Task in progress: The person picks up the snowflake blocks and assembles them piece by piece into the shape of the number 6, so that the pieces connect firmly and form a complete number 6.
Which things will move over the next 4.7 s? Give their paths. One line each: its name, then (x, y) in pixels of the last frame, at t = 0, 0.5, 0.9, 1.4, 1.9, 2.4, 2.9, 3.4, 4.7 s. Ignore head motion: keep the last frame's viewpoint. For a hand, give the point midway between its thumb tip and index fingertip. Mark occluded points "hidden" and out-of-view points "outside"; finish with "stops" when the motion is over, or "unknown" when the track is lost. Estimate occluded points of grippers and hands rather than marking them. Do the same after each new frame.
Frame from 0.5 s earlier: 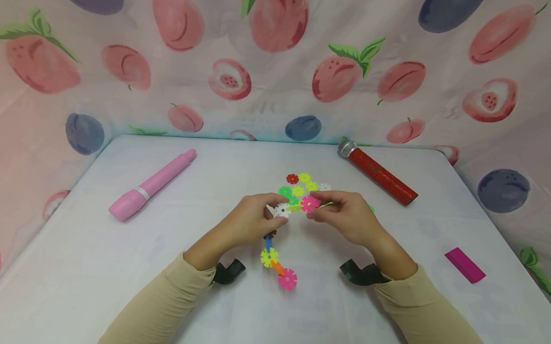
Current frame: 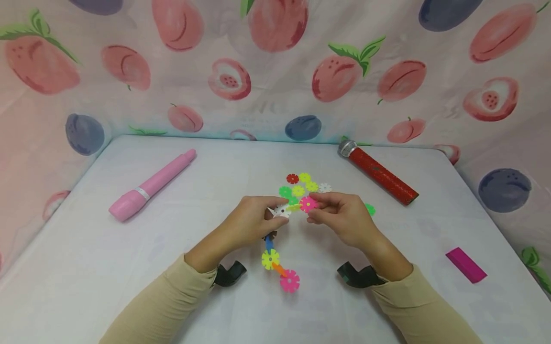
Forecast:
multicolored snowflake block chain: (270, 235) (273, 238) (269, 240) (265, 244) (259, 247) (260, 249) (267, 254) stops
pink snowflake block: (308, 204) (304, 204) (297, 209) (292, 212) (292, 215) (289, 214) (287, 209) stops
light green snowflake block: (330, 201) (330, 201) (330, 201) (330, 201) (330, 205) (330, 215) (313, 208) (303, 210) (298, 212)
right hand: (310, 206) (306, 206) (301, 210) (327, 198) (331, 208) (329, 212) (316, 212) (307, 214) (315, 208)

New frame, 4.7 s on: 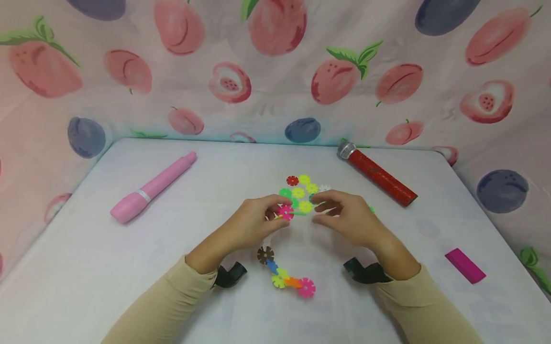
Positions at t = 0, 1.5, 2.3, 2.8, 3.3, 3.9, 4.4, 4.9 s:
orange snowflake block: hidden (365, 222) (346, 218) (332, 215) (332, 206) (314, 206) (311, 206) (308, 211)
orange snowflake block: (350, 225) (350, 225) (338, 225) (324, 223) stops
light blue snowflake block: (364, 237) (364, 237) (353, 229) (339, 226) stops
dark blue snowflake block: (355, 211) (355, 211) (335, 207) (321, 203) stops
light green snowflake block: (372, 210) (367, 211) (349, 205) (335, 203) hidden hidden hidden hidden
right hand: (315, 209) (360, 218) (348, 212) (336, 211) (334, 207) (317, 205) (313, 210) (308, 214)

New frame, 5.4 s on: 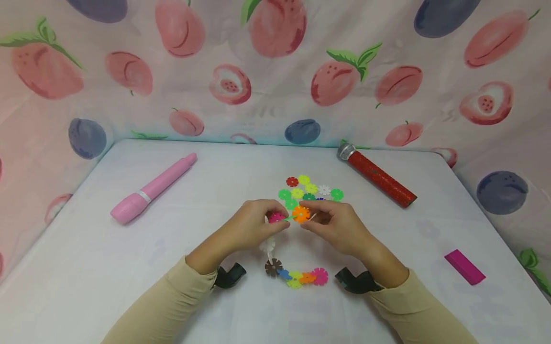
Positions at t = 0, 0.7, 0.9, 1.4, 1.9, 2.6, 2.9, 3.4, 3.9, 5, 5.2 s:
pink snowflake block: (275, 218) (269, 215) (270, 216) (271, 220) (268, 217) (268, 216) (268, 216) (265, 213) stops
light green snowflake block: (288, 218) (281, 214) (282, 215) (281, 221) (278, 216) (279, 215) (279, 216) (278, 212) stops
orange snowflake block: (301, 214) (292, 211) (293, 212) (293, 217) (288, 212) (290, 212) (289, 212) (288, 207) stops
orange snowflake block: (322, 225) (322, 225) (322, 224) (323, 224) (308, 216) (304, 214) stops
left hand: (289, 223) (288, 212) (289, 213) (290, 218) (287, 213) (288, 212) stops
right hand: (303, 216) (323, 222) (322, 222) (321, 224) (311, 220) (308, 215) stops

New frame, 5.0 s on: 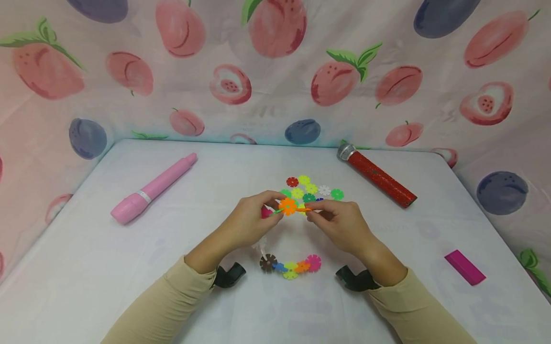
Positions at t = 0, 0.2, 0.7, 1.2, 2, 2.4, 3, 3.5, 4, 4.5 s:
multicolored snowflake block chain: (269, 263) (269, 264) (271, 266) (270, 270) (269, 271) (277, 272) (293, 243) (294, 234) (293, 247) (292, 260)
pink snowflake block: (265, 212) (265, 212) (266, 213) (269, 214) (269, 217) (270, 218) hidden hidden (265, 230) (262, 234)
orange snowflake block: (288, 206) (288, 206) (288, 207) (290, 208) (290, 210) (290, 209) (268, 186) (267, 187) (269, 205) (267, 208)
orange snowflake block: (303, 209) (303, 209) (302, 208) (303, 211) (302, 213) (301, 211) (279, 181) (278, 182) (282, 203) (279, 208)
left hand: (286, 208) (286, 208) (287, 208) (289, 211) (289, 213) (291, 212) (275, 188) (273, 188) (280, 206) (280, 213)
right hand: (307, 213) (306, 213) (308, 213) (308, 215) (306, 217) (308, 216) (318, 193) (319, 197) (309, 207) (318, 208)

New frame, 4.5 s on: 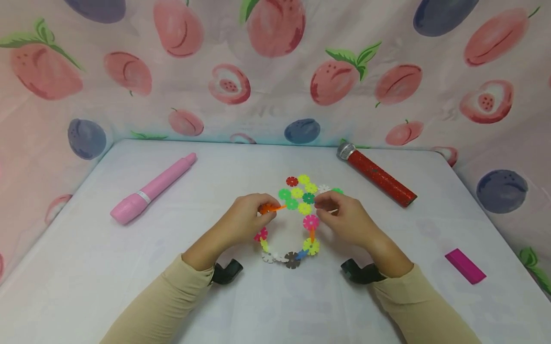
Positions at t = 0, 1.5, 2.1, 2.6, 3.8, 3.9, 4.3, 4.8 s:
multicolored snowflake block chain: (292, 260) (291, 266) (291, 268) (291, 269) (293, 277) stops
light blue snowflake block: hidden (312, 207) (302, 214) (302, 214) (299, 214) stops
dark blue snowflake block: (319, 201) (319, 201) (319, 201) (319, 201) (319, 201) (319, 201) (320, 204) (326, 217)
left hand: (280, 212) (285, 216) (287, 218) stops
right hand: (318, 208) (316, 206) (307, 211) (306, 211) (318, 202) (324, 200) (322, 211) (324, 215)

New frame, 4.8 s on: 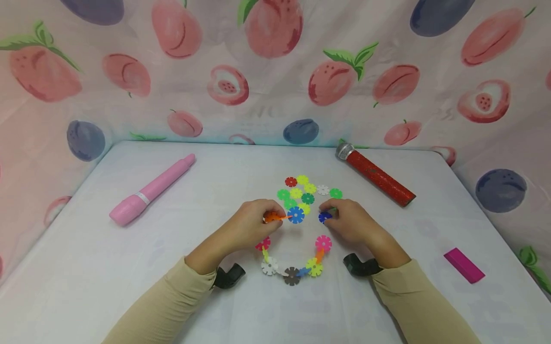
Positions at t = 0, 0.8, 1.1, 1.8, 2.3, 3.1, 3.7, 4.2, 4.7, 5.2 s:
multicolored snowflake block chain: (292, 275) (292, 275) (293, 275) (296, 275) (295, 275) (296, 238) (301, 236) (300, 238) (299, 240) (315, 233)
pink snowflake block: (263, 244) (262, 243) (261, 244) (263, 244) (264, 246) (257, 223) (262, 228) (261, 228) (261, 230) (276, 243)
orange snowflake block: (269, 218) (266, 216) (266, 216) (266, 217) (267, 217) (252, 196) (258, 204) (258, 203) (258, 204) (270, 230)
orange snowflake block: (280, 218) (277, 215) (277, 215) (277, 215) (279, 216) (261, 191) (267, 199) (267, 200) (269, 202) hidden
light blue snowflake block: (295, 215) (291, 210) (292, 211) (291, 209) (293, 210) (272, 180) (279, 191) (279, 193) (281, 196) (273, 209)
dark blue snowflake block: (325, 217) (304, 215) (305, 215) (304, 212) (305, 213) (285, 179) (292, 193) (292, 196) (293, 200) (285, 207)
left hand: (285, 222) (282, 218) (283, 219) (283, 219) (284, 219) (267, 192) (274, 195) (275, 198) (276, 200) (285, 207)
right hand: (322, 216) (310, 218) (309, 219) (309, 217) (308, 217) (314, 202) (310, 203) stops

